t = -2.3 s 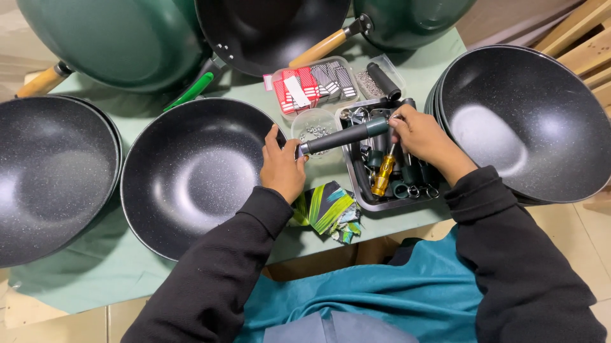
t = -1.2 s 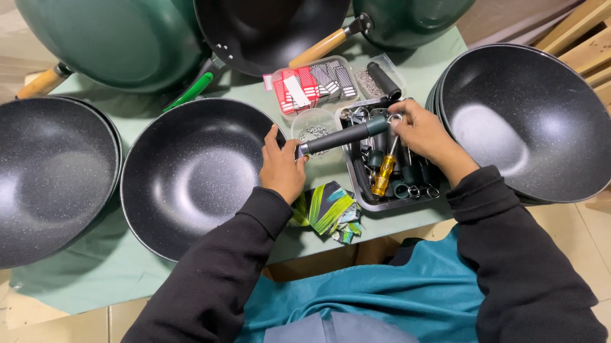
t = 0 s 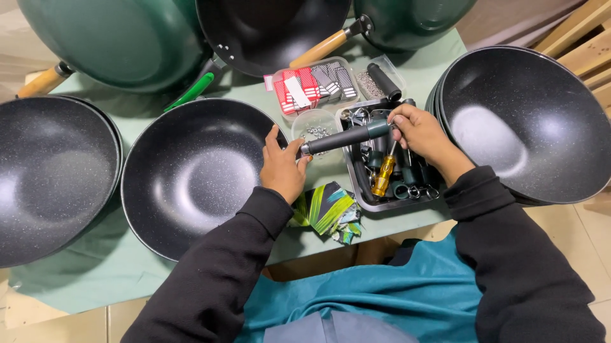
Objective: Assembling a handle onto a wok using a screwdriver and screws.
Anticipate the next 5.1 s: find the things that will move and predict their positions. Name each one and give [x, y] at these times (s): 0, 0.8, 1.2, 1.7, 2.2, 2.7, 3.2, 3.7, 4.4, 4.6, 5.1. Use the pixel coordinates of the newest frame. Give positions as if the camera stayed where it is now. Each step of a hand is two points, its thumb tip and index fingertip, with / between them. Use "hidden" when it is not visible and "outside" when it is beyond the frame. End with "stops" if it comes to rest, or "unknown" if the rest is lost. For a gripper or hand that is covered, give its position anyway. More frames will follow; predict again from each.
right hand: [398, 117]/[387, 119] [398, 116]/[386, 117] [397, 116]/[386, 118] [396, 116]/[385, 117] [394, 117]/[384, 118] [394, 118]/[384, 119] [393, 133]/[387, 113] [393, 121]/[390, 132] [397, 125]/[388, 129] [394, 121]/[390, 131] [395, 137]/[389, 117]

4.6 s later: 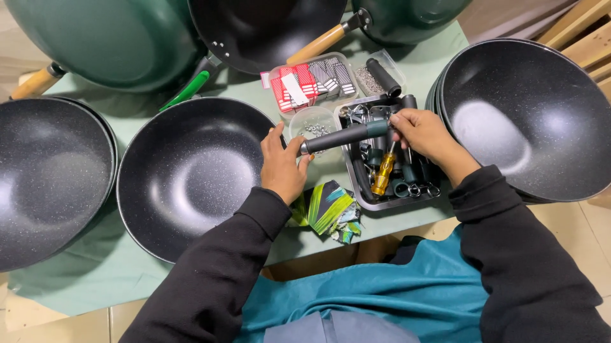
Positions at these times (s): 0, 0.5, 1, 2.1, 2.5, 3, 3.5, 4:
right hand: [394, 117]/[390, 128] [396, 134]/[389, 113] [394, 120]/[386, 118] [393, 116]/[386, 119] [395, 130]/[390, 113] [393, 118]/[388, 124] [394, 130]/[391, 108] [397, 118]/[391, 126]

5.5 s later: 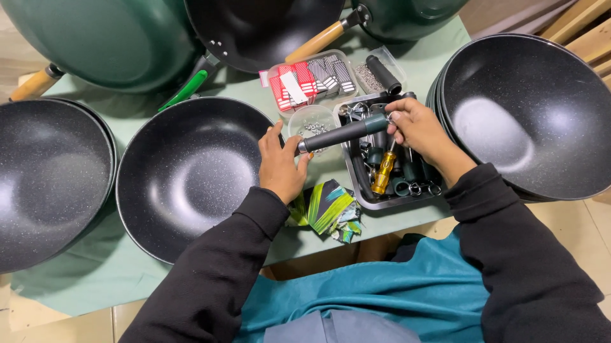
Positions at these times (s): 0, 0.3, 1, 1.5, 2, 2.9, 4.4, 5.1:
right hand: [395, 115]/[387, 109] [394, 115]/[386, 112] [391, 112]/[387, 111] [391, 113]/[387, 114] [393, 111]/[388, 112] [394, 112]/[388, 113] [388, 136]/[390, 114] [392, 130]/[390, 112]

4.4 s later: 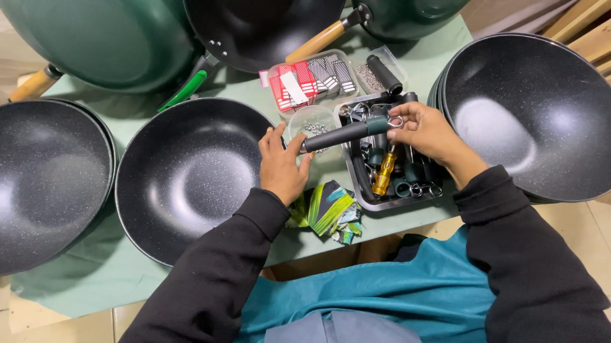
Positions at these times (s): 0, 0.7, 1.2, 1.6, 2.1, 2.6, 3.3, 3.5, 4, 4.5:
left hand: [309, 156]/[302, 138] [309, 156]/[301, 139] [310, 156]/[301, 139] [310, 156]/[301, 139] [309, 156]/[301, 139] [309, 155]/[301, 139] [309, 156]/[301, 140] [308, 156]/[301, 140] [308, 157]/[299, 140] [355, 152]/[344, 124]
right hand: [389, 137]/[392, 114] [393, 130]/[392, 112] [398, 115]/[386, 115] [389, 129]/[386, 107] [395, 118]/[385, 115] [394, 128]/[389, 114] [394, 117]/[389, 110] [393, 130]/[386, 113] [393, 114]/[387, 129] [394, 114]/[384, 116]

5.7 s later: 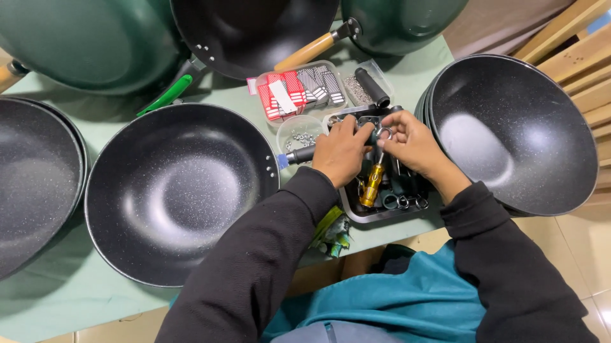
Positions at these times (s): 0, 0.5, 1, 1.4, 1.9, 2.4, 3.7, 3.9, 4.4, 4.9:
right hand: [381, 144]/[384, 121] [390, 124]/[378, 126] [384, 134]/[377, 130] [380, 142]/[380, 125] [387, 129]/[382, 122] [386, 130]/[380, 133] [384, 138]/[381, 131] [386, 132]/[382, 129] [389, 134]/[384, 122] [384, 135]/[379, 123]

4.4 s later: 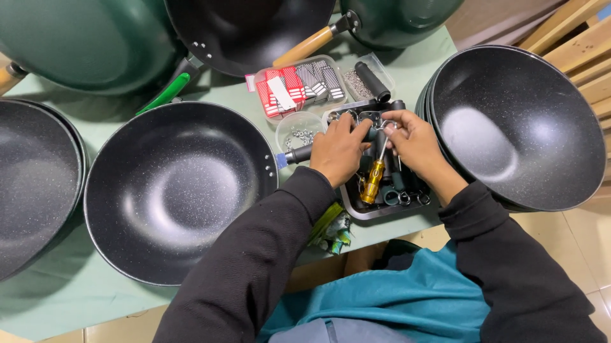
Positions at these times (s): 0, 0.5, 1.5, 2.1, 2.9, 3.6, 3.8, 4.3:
right hand: [388, 129]/[384, 117] [384, 130]/[379, 118] [382, 131]/[382, 116] [384, 128]/[375, 124] stops

